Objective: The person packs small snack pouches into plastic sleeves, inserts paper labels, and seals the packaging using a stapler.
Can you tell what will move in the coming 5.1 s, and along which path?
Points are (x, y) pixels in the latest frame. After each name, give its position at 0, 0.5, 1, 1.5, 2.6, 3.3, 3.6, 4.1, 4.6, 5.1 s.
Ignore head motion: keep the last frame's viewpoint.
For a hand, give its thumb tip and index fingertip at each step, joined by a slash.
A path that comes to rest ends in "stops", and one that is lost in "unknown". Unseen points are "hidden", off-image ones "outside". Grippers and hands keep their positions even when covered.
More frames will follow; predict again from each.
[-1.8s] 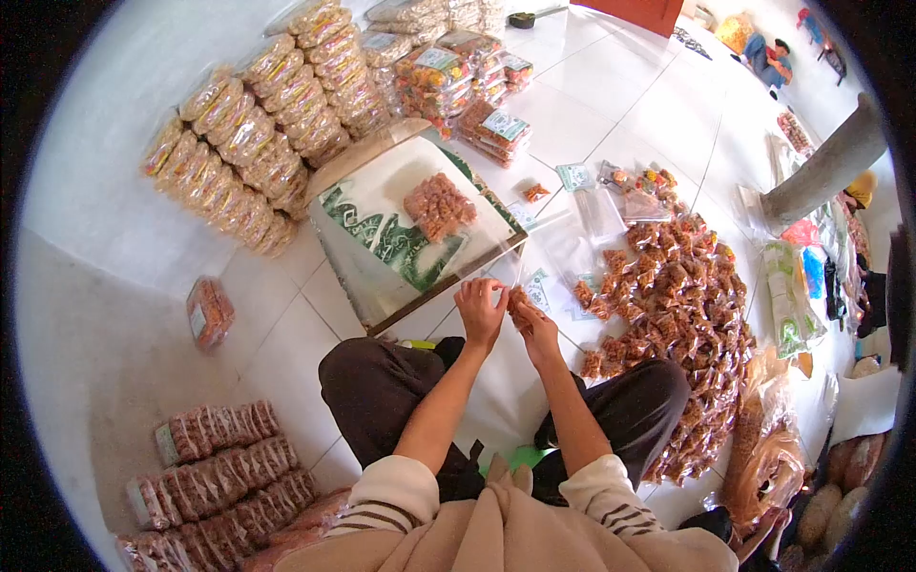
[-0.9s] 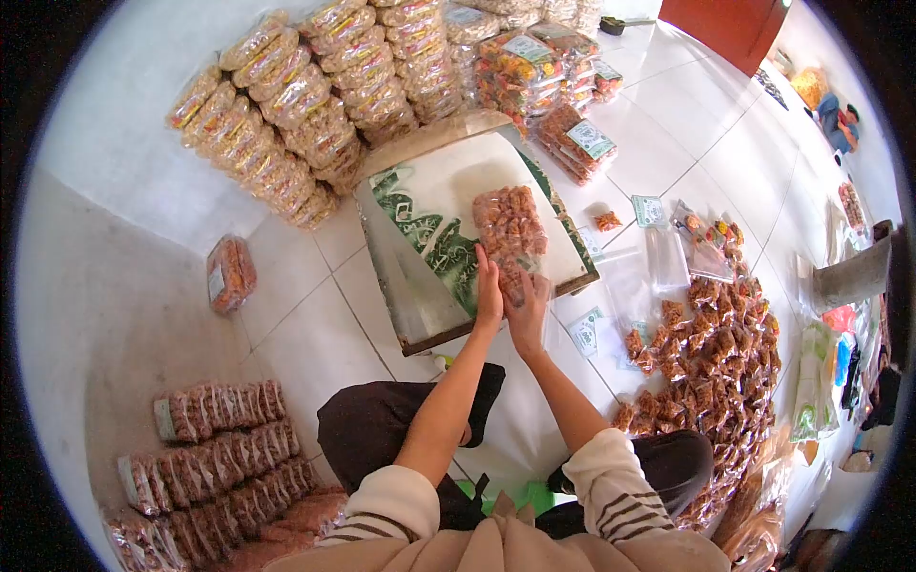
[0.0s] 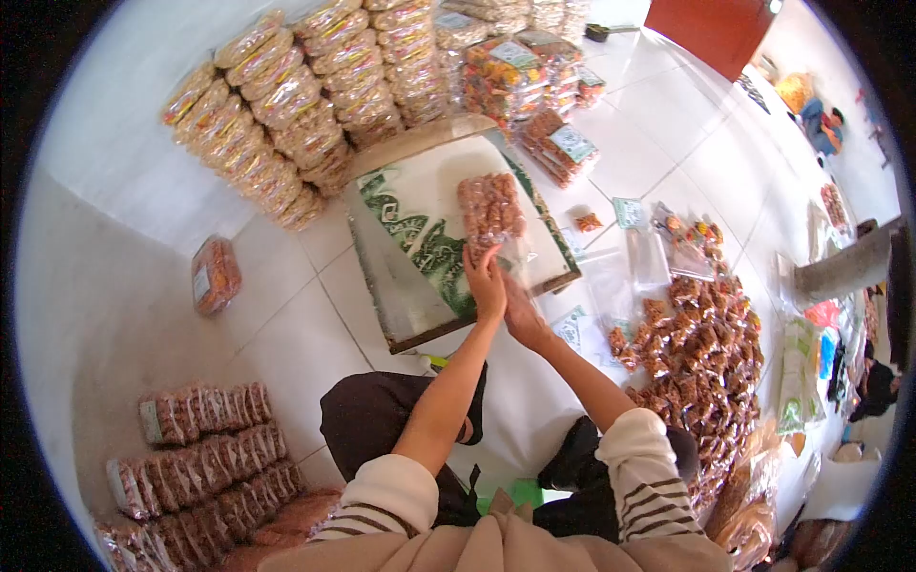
handful of small snack pouches: hidden hidden (625, 349) (622, 340) (687, 298) (589, 334) (537, 359) (542, 325) (540, 303) (530, 298)
left hand: (493, 257)/(500, 245) (658, 333)/(662, 316) (648, 379)/(646, 360) (640, 346)/(637, 338) (684, 303)/(687, 268) (505, 300)/(474, 253) (517, 339)/(533, 298) (541, 309)/(551, 289) (546, 309)/(546, 279) (493, 254)/(484, 260)
right hand: (499, 299)/(496, 267) (719, 362)/(718, 352) (652, 380)/(665, 364) (633, 370)/(647, 349) (683, 313)/(702, 291) (580, 344)/(599, 340) (529, 369)/(547, 365) (531, 319)/(542, 309) (540, 312)/(543, 300) (525, 307)/(534, 288)

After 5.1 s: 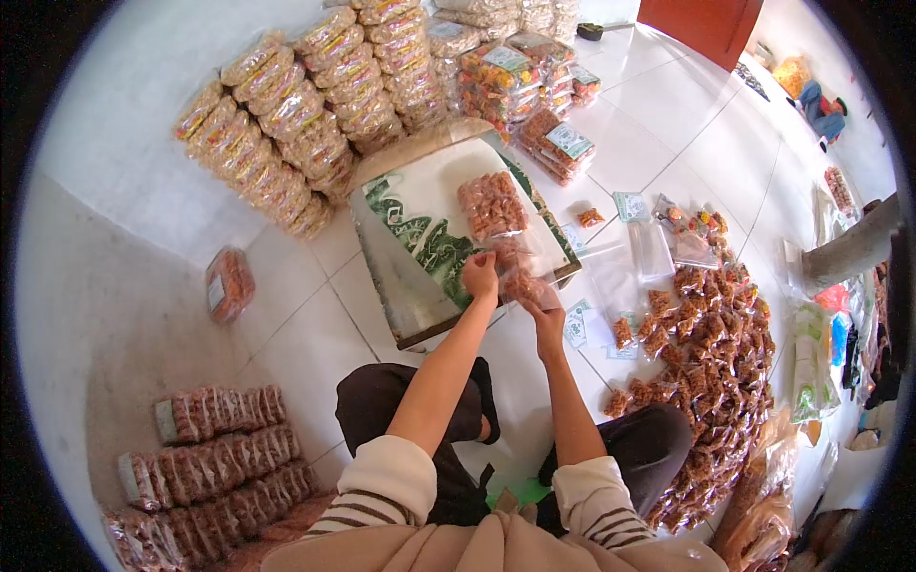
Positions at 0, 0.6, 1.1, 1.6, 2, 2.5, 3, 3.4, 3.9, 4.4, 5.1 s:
clear plastic sleeve of snack pouches: (495, 217) (497, 218) (494, 215) (493, 215) (489, 214) (514, 214) stops
handful of small snack pouches: (531, 290) (520, 266) (511, 255) (509, 253) (499, 252) (520, 245) (521, 248) hidden hidden hidden hidden
handful of small snack pouches: hidden hidden hidden hidden hidden hidden hidden hidden (629, 333) (649, 323) (609, 318)
left hand: (493, 250)/(486, 257) (496, 254)/(490, 262) (490, 266)/(483, 261) (494, 261)/(477, 252) (488, 270)/(479, 253) (494, 274)/(492, 256) (497, 275)/(490, 251) (552, 273)/(541, 250) (607, 343)/(603, 325) (624, 313)/(624, 313) (578, 291)/(580, 262)
right hand: (524, 298)/(533, 279) (506, 274)/(517, 258) (498, 269)/(517, 243) (496, 272)/(510, 245) (491, 272)/(502, 243) (502, 265)/(523, 240) (510, 265)/(514, 258) (575, 319)/(569, 313) (645, 371)/(643, 366) (629, 327)/(636, 326) (601, 312)/(611, 315)

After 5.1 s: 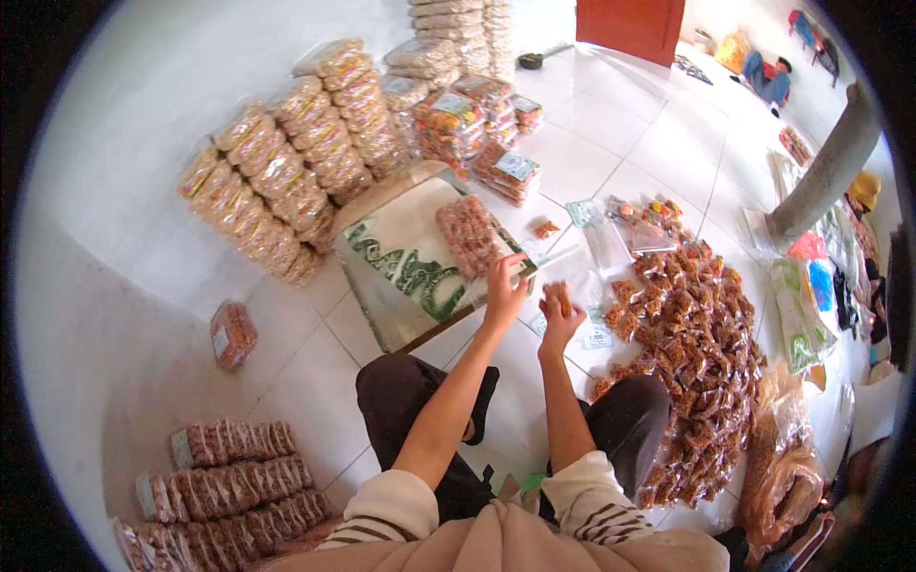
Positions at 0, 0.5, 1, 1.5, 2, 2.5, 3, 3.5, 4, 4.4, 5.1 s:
handful of small snack pouches: (557, 297) (513, 319) (501, 284) (486, 262) (485, 269) (489, 265) (489, 267) hidden hidden hidden hidden
left hand: (526, 280)/(522, 255) (499, 306)/(479, 274) (487, 301)/(476, 273) (461, 244)/(446, 236) (466, 261)/(455, 244) (471, 258)/(455, 245) (472, 258)/(456, 245) (470, 256)/(462, 240) (472, 261)/(464, 243) (487, 249)/(487, 228) (498, 256)/(500, 237)
right hand: (552, 296)/(564, 298) (517, 321)/(516, 306) (496, 292)/(505, 273) (487, 278)/(489, 259) (486, 282)/(498, 260) (481, 277)/(497, 254) (484, 284)/(497, 260) (492, 290)/(494, 277) (499, 285)/(499, 273) (508, 275)/(512, 267) (502, 275)/(506, 252)

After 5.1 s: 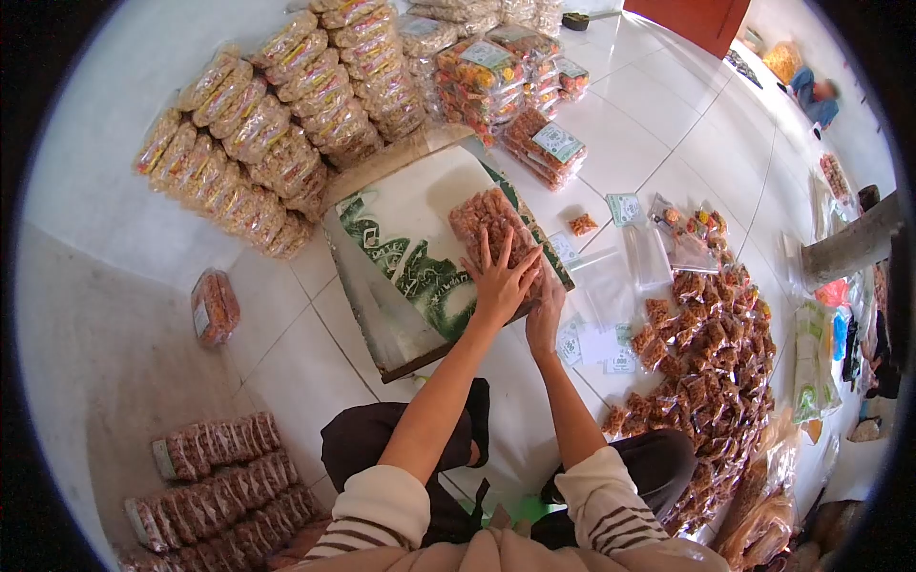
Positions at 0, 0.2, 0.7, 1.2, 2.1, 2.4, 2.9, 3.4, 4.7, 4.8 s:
left hand: (533, 273)/(539, 248) (535, 272)/(541, 249) (539, 279)/(542, 249) (495, 278)/(470, 258) (491, 304)/(485, 297) (487, 306)/(478, 298) (496, 253)/(499, 232) (515, 263)/(524, 238) (590, 355)/(582, 335) (590, 349)/(578, 328)
right hand: (533, 294)/(542, 266) (535, 302)/(554, 274) (534, 297)/(549, 272) (527, 305)/(532, 294) (500, 305)/(506, 302) (502, 301)/(510, 294) (510, 284)/(518, 284) (529, 289)/(542, 274) (609, 361)/(622, 348) (608, 354)/(624, 342)

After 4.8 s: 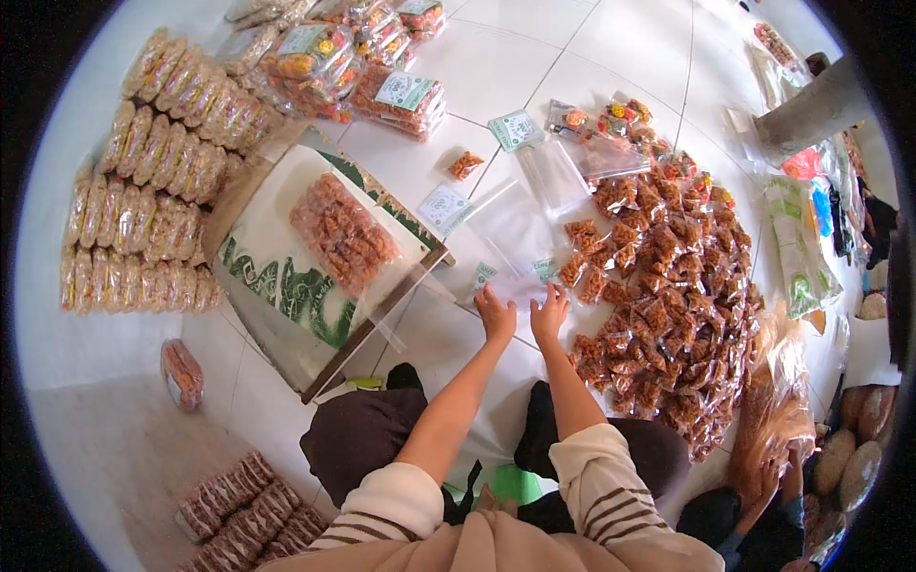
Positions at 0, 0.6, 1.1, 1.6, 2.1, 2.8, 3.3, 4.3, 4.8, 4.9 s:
green printed paper label: (484, 277) (484, 277) (484, 277) (484, 277) (484, 277) (513, 287) (483, 271) (421, 289) (394, 261) (391, 264)
white-backed paper label: (518, 292) (532, 270) (482, 254) (506, 281) (456, 197) stops
left hand: (512, 301)/(491, 281) (533, 274)/(529, 279) (449, 269)/(440, 252) (484, 332)/(493, 325) (487, 257)/(480, 231) (507, 275)/(499, 267) (464, 275)/(443, 261) (393, 355)/(363, 323) (353, 301)/(325, 275) (360, 296)/(332, 271)
right hand: (534, 301)/(549, 282) (537, 298)/(535, 287) (557, 281)/(556, 256) (523, 287)/(532, 261) (507, 250)/(503, 240) (526, 276)/(530, 271) (495, 277)/(511, 269) (422, 321)/(420, 303) (397, 290)/(394, 274) (388, 295)/(384, 280)

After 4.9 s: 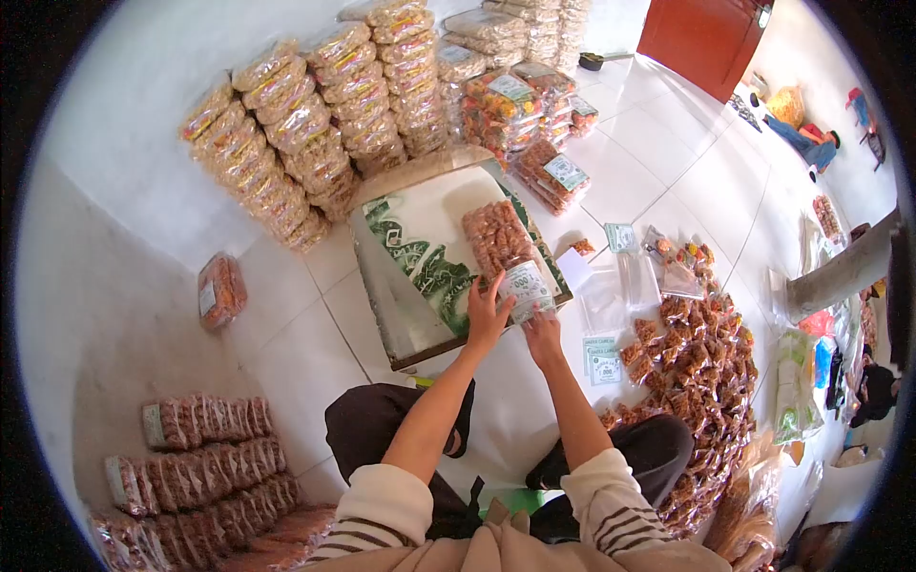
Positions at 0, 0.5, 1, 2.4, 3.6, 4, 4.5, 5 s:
clear plastic sleeve of snack pouches: (502, 249) (506, 249) (504, 251) (502, 255) (499, 255) (501, 257) (501, 259) (521, 235)
green printed paper label: (527, 290) (522, 286) (518, 273) (517, 281) (512, 273) (510, 269) (507, 272) hidden
left hand: (514, 299)/(502, 270) (502, 284)/(491, 254) (495, 265)/(491, 245) (513, 264)/(514, 246) (512, 272)/(517, 250) (509, 273)/(500, 241) (533, 335)/(502, 312) (501, 283)/(480, 252)
right hand: (532, 307)/(529, 297) (536, 338)/(529, 310) (528, 304)/(513, 283) (526, 304)/(504, 287) (509, 321)/(516, 283) (523, 337)/(527, 306) (565, 318)/(564, 322) (570, 217)/(564, 228)

